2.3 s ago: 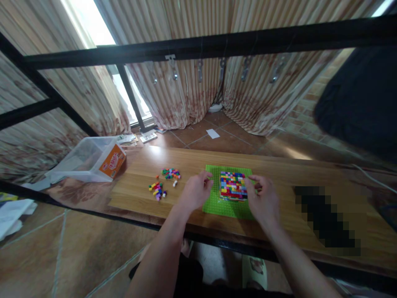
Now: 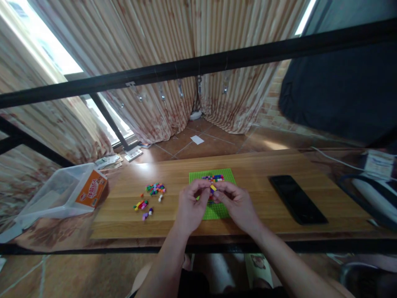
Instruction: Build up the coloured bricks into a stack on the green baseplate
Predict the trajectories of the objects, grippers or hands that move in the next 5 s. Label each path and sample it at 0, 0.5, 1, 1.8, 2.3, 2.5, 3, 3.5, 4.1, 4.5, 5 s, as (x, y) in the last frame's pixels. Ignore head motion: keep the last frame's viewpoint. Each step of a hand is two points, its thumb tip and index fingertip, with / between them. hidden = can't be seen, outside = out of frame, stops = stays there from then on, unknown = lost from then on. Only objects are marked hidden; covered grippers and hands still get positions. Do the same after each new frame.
small dark blue brick: (211, 192) (213, 190) (214, 188) hidden hidden hidden hidden (203, 189) (213, 188) (215, 189) (201, 182)
left hand: (210, 190)/(212, 188) (215, 189)/(214, 181) (215, 191)/(217, 184) (196, 196)/(202, 193) (198, 198)/(204, 196) (199, 198)/(205, 196) (200, 197)/(206, 196) (206, 194)/(208, 185) (214, 192)/(215, 186) (216, 192)/(216, 191) (204, 186)/(203, 186)
right hand: (214, 192)/(212, 189) (218, 191)/(216, 184) (220, 187)/(219, 194) (214, 194)/(213, 196) (212, 192)/(214, 195) (213, 193)/(214, 196) (212, 193)/(213, 196) (217, 189)/(214, 190) (216, 191)/(214, 194) (216, 193)/(214, 196) (220, 191)/(220, 192)

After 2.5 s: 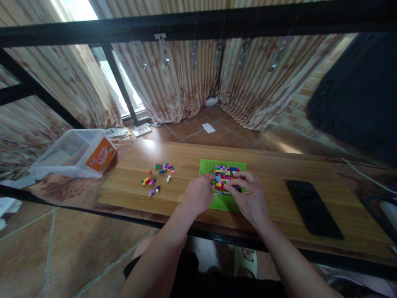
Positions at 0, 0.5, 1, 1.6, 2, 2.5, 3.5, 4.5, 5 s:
small dark blue brick: hidden hidden (218, 177) (230, 178) (232, 180) (218, 170) (215, 172) (227, 182) (230, 183)
left hand: (210, 186)/(216, 185) (211, 185)/(217, 185) (220, 183)/(223, 174) (231, 182)/(232, 177) (233, 183)/(233, 182) (221, 174)/(220, 174) (216, 175)/(216, 174) (229, 185)/(230, 179) (232, 187)/(233, 181)
right hand: (226, 183)/(226, 186) (225, 184)/(225, 187) (234, 180)/(229, 180) (232, 182)/(229, 185) (233, 184)/(229, 187) (236, 183)/(234, 184) (228, 184)/(227, 188) (231, 181)/(227, 182) (234, 183)/(231, 184)

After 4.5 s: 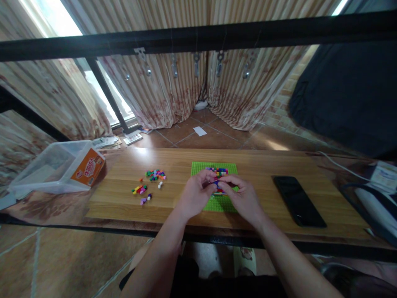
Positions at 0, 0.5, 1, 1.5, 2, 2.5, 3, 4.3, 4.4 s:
small dark blue brick: (216, 184) (218, 185) (202, 177) (205, 177) (204, 180) (204, 180) (208, 181) hidden hidden
left hand: (218, 187)/(219, 181) (221, 189)/(221, 183) (202, 180)/(205, 175) (202, 182)/(206, 178) (201, 182)/(206, 179) (202, 183)/(207, 180) (207, 185)/(212, 182) (207, 182)/(209, 179) (206, 182)/(210, 179)

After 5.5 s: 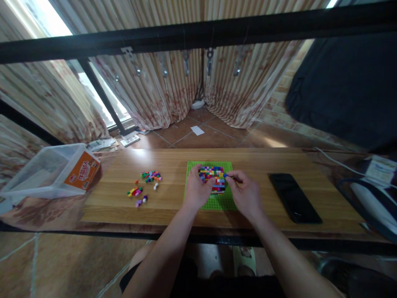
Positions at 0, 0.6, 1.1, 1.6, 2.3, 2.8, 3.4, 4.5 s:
small dark blue brick: (226, 175) (223, 178) (221, 181) (215, 185) hidden hidden hidden hidden
left hand: (213, 179)/(202, 166) (208, 178)/(205, 168) (210, 184)/(207, 168) (209, 185)/(210, 173) (211, 184)/(209, 172) (211, 185)/(209, 177) (202, 192)/(203, 185) (151, 186)/(155, 186)
right hand: (227, 177)/(225, 177) (227, 180)/(224, 180) (224, 181)/(221, 182) (216, 186)/(214, 188) (217, 190)/(212, 188) (230, 183)/(228, 176) (233, 180)/(231, 177) (234, 174)/(231, 173)

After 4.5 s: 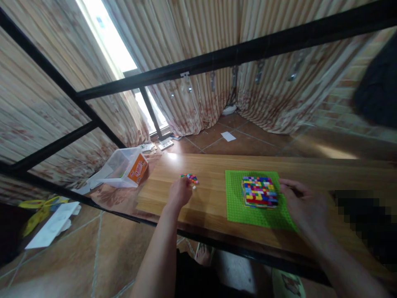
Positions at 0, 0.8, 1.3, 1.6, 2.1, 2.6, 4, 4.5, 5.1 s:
left hand: (189, 186)/(192, 187) (277, 189)/(269, 197) (248, 184)/(249, 186) (248, 186)/(250, 187) (248, 186)/(249, 188) (247, 186)/(248, 188) (261, 192)/(243, 177) (260, 192)/(244, 176) (236, 180)/(225, 171)
right hand: (282, 185)/(277, 183) (274, 196)/(267, 195) (269, 193)/(266, 193) (268, 192)/(266, 194) (269, 193)/(263, 194) (269, 197)/(263, 192) (265, 208)/(266, 196) (266, 206)/(265, 195) (266, 202)/(272, 195)

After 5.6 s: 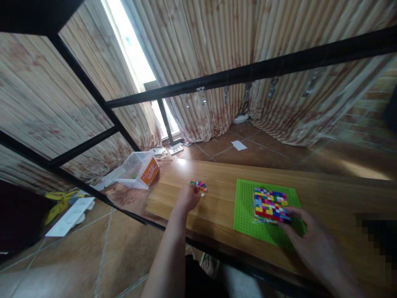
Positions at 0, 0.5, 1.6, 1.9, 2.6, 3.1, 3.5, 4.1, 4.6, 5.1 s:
small white brick: (202, 195) hidden (309, 212) (302, 213) (281, 209) hidden hidden hidden hidden hidden
right hand: (280, 220)/(284, 212) (283, 216)/(282, 208) (310, 217)/(299, 210) (304, 214)/(300, 210) (285, 212)/(277, 209) (293, 209)/(290, 208) (282, 205)/(285, 206) (282, 204)/(284, 204) (298, 203)/(291, 205) (294, 206)/(291, 206)

